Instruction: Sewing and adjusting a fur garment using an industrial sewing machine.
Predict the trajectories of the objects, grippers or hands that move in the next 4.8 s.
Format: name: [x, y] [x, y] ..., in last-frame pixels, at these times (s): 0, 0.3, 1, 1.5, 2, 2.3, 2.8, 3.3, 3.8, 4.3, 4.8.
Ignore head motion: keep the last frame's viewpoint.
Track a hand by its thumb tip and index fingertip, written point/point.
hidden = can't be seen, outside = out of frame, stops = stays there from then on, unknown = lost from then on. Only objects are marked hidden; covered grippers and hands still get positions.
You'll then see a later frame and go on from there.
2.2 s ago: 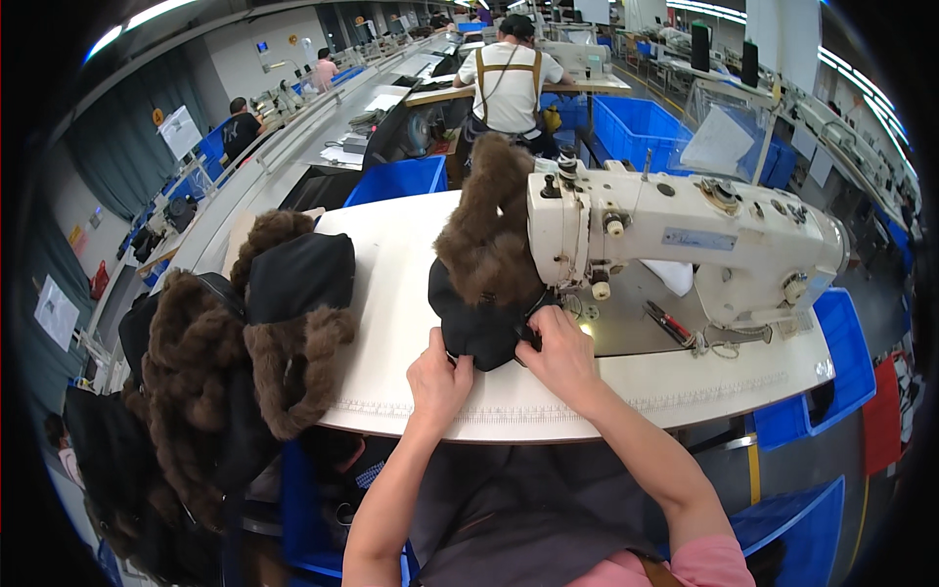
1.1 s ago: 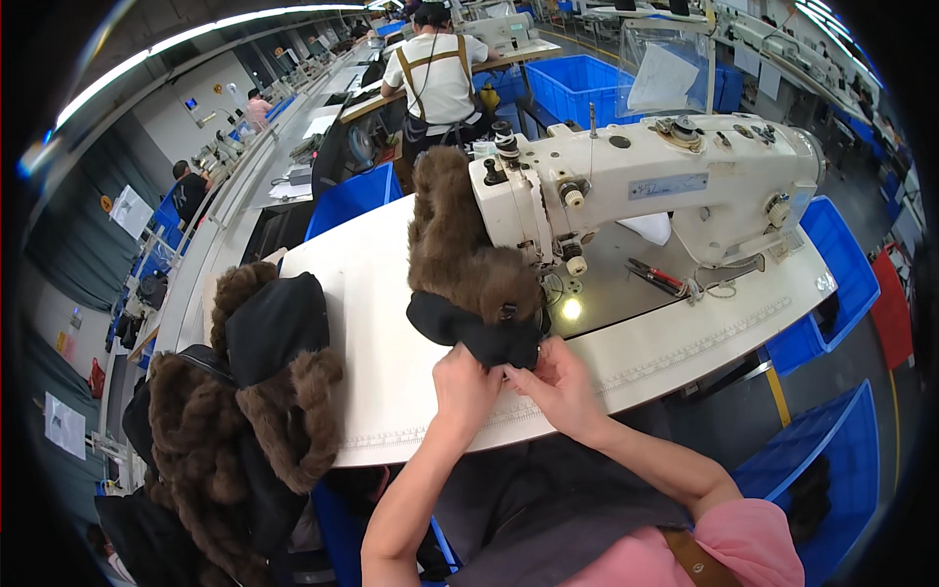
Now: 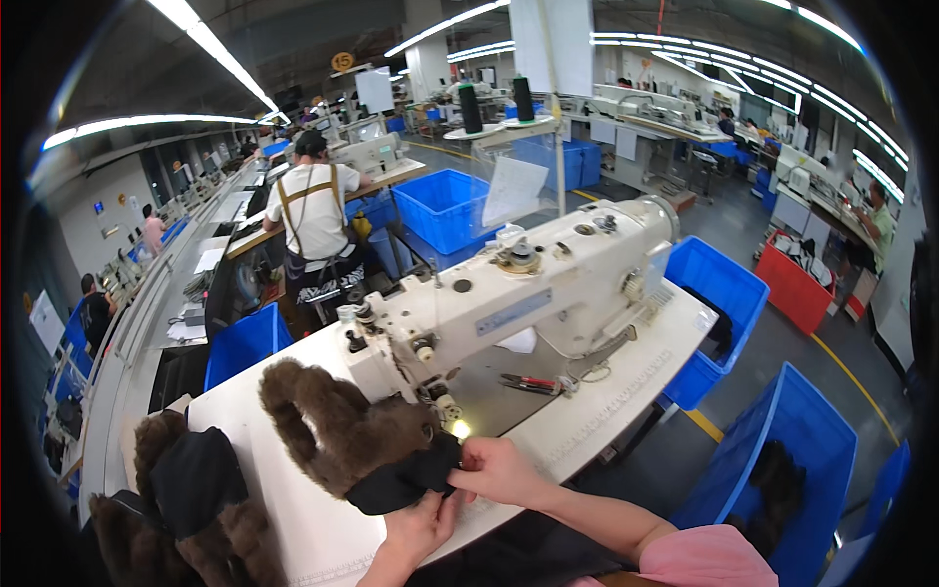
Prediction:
brown fur piece with black lining: [370, 443] [347, 442] [344, 435] [343, 434] [347, 434] [338, 440] [331, 447] [329, 436] [338, 428] [338, 428] [329, 452]
left hand: [458, 496]/[450, 478] [451, 492]/[434, 489] [434, 478]/[416, 462] [471, 474]/[452, 465] [390, 489]/[383, 496] [363, 498]/[362, 458] [344, 500]/[342, 472] [365, 488]/[358, 471] [402, 475]/[399, 480] [348, 486]/[352, 484] [432, 476]/[439, 439]
right hand: [447, 475]/[462, 474] [433, 476]/[450, 463] [420, 450]/[435, 462] [425, 449]/[427, 436] [433, 460]/[429, 449] [427, 464]/[423, 450] [433, 458]/[427, 447] [423, 462]/[413, 452] [436, 451]/[425, 431] [452, 456]/[444, 446] [455, 459]/[447, 456]

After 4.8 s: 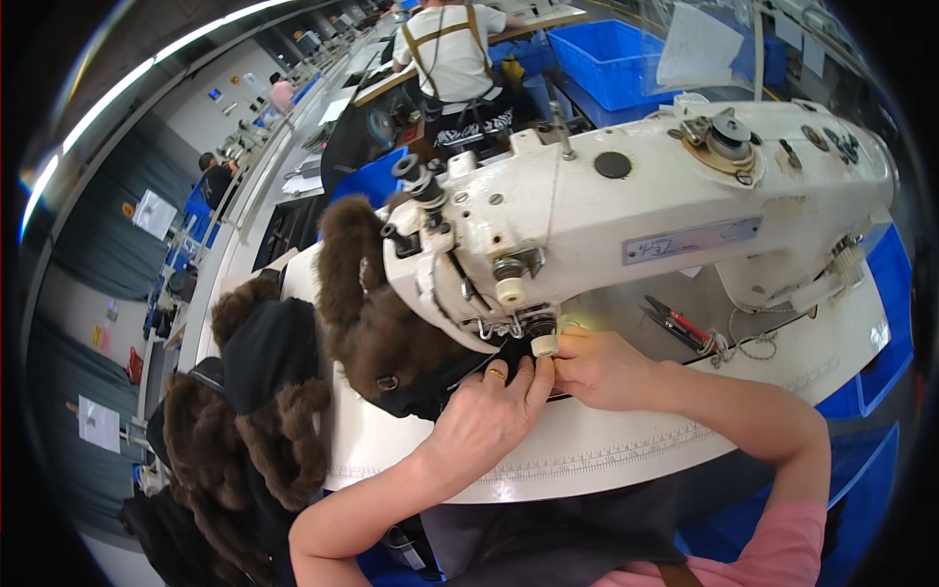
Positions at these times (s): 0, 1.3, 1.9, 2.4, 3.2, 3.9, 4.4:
brown fur piece with black lining: [403, 345] [406, 327] [406, 328] [405, 333] [381, 341] [373, 367] [351, 200]
left hand: [516, 402]/[541, 360] [486, 420]/[502, 400] [478, 423]/[495, 403] [526, 399]/[520, 380] [503, 401]/[508, 371] [491, 392]/[505, 375] [476, 378]/[478, 371]
right hand: [555, 383]/[547, 376] [529, 372]/[525, 359] [520, 376]/[513, 359] [525, 375]/[522, 362] [564, 369]/[560, 357] [563, 416]/[552, 398] [557, 405]/[546, 392]

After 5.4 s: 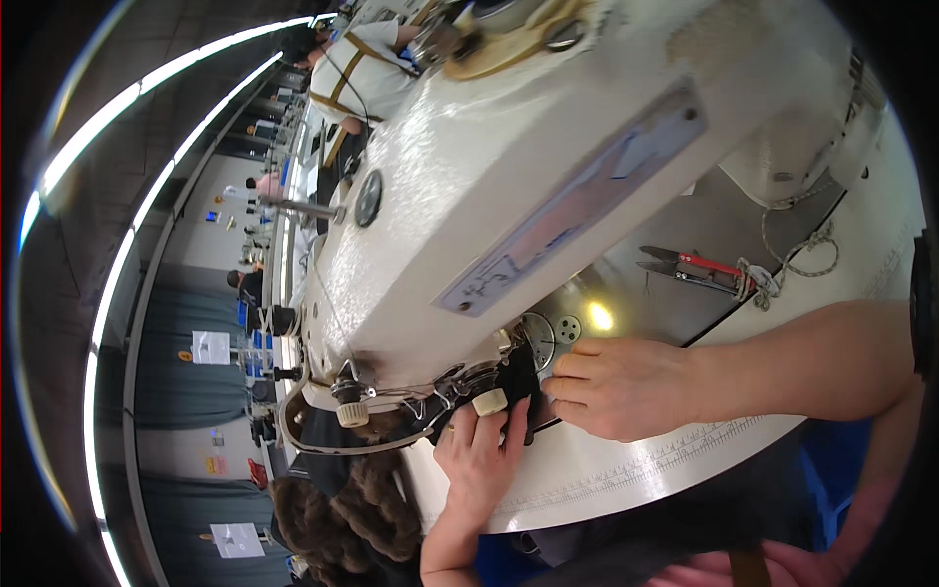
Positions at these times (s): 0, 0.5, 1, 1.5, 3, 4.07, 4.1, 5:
brown fur piece with black lining: [389, 426] [378, 426] [385, 426] [387, 424] [407, 403] [406, 379] [404, 380] [390, 389]
left hand: [523, 407]/[507, 424] [496, 398]/[493, 382] [505, 398]/[489, 380] [515, 391]/[515, 382] [571, 406]/[567, 395] [508, 428]/[498, 430] [504, 440]/[494, 441] [525, 392]/[512, 383]
right hand: [588, 415]/[581, 399] [574, 414]/[556, 393] [571, 412]/[545, 387] [571, 414]/[547, 384] [608, 358]/[607, 354] [557, 359]/[560, 349] [557, 359]/[560, 349] [578, 381]/[581, 367]

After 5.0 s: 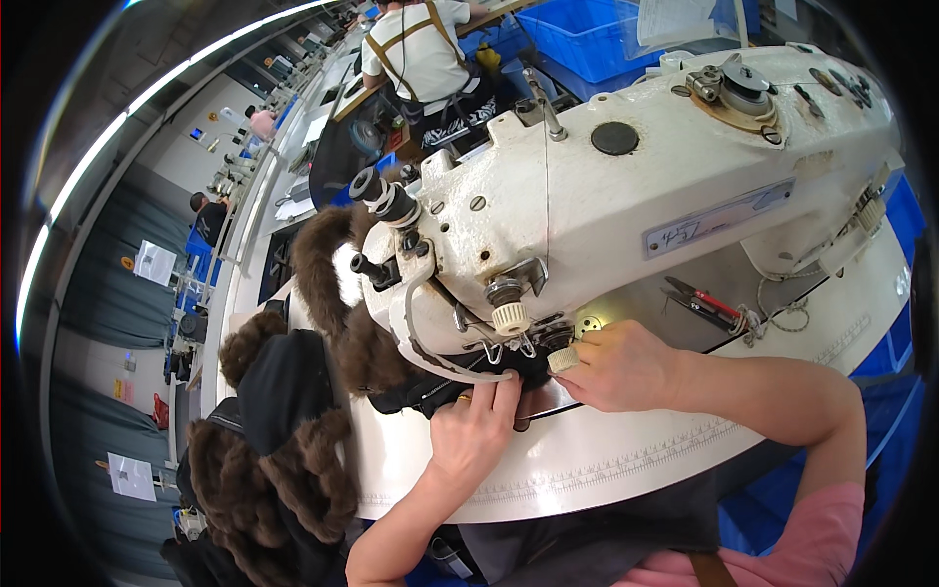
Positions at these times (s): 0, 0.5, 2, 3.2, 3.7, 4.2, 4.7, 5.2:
brown fur piece with black lining: [379, 349] [359, 342] [386, 366] [375, 373] [372, 380] [371, 381] [366, 375] [365, 370]
left hand: [514, 386]/[508, 372] [507, 381]/[498, 360] [498, 433]/[482, 433] [507, 387]/[520, 372] [510, 398]/[522, 382] [522, 392]/[506, 391] [510, 392]/[503, 372] [514, 387]/[505, 371]
right hand: [571, 384]/[580, 371] [580, 382]/[569, 368] [560, 374]/[569, 361] [557, 386]/[556, 375] [550, 389]/[550, 379] [574, 370]/[581, 366] [566, 393]/[558, 382] [566, 391]/[546, 374]

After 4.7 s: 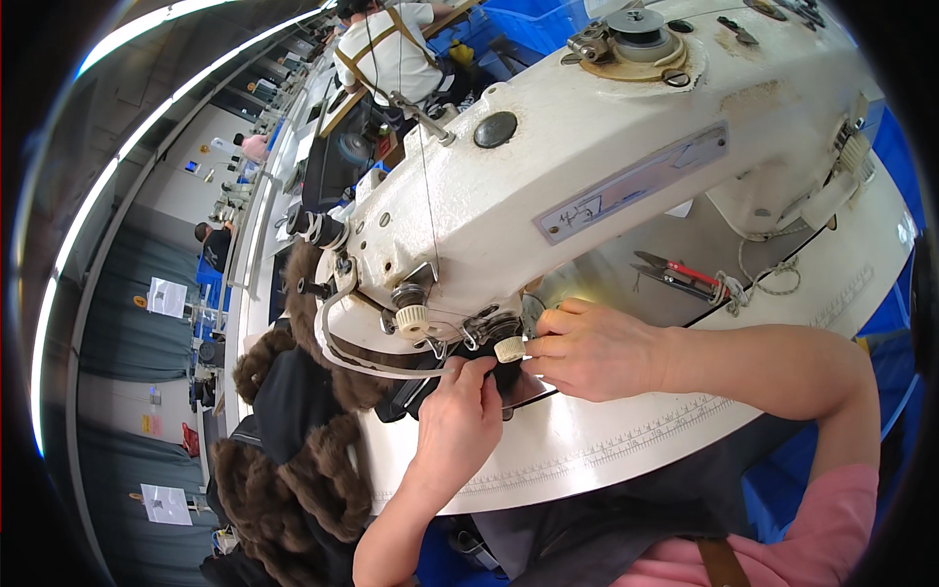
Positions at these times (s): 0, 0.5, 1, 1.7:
brown fur piece with black lining: [359, 379] [359, 374] [362, 367] [395, 359]
left hand: [498, 382]/[489, 363] [501, 377]/[492, 362] [510, 381]/[512, 352] [549, 402]/[542, 366]
right hand: [554, 378]/[544, 368] [554, 377]/[531, 361] [547, 379]/[544, 366] [576, 336]/[566, 326]

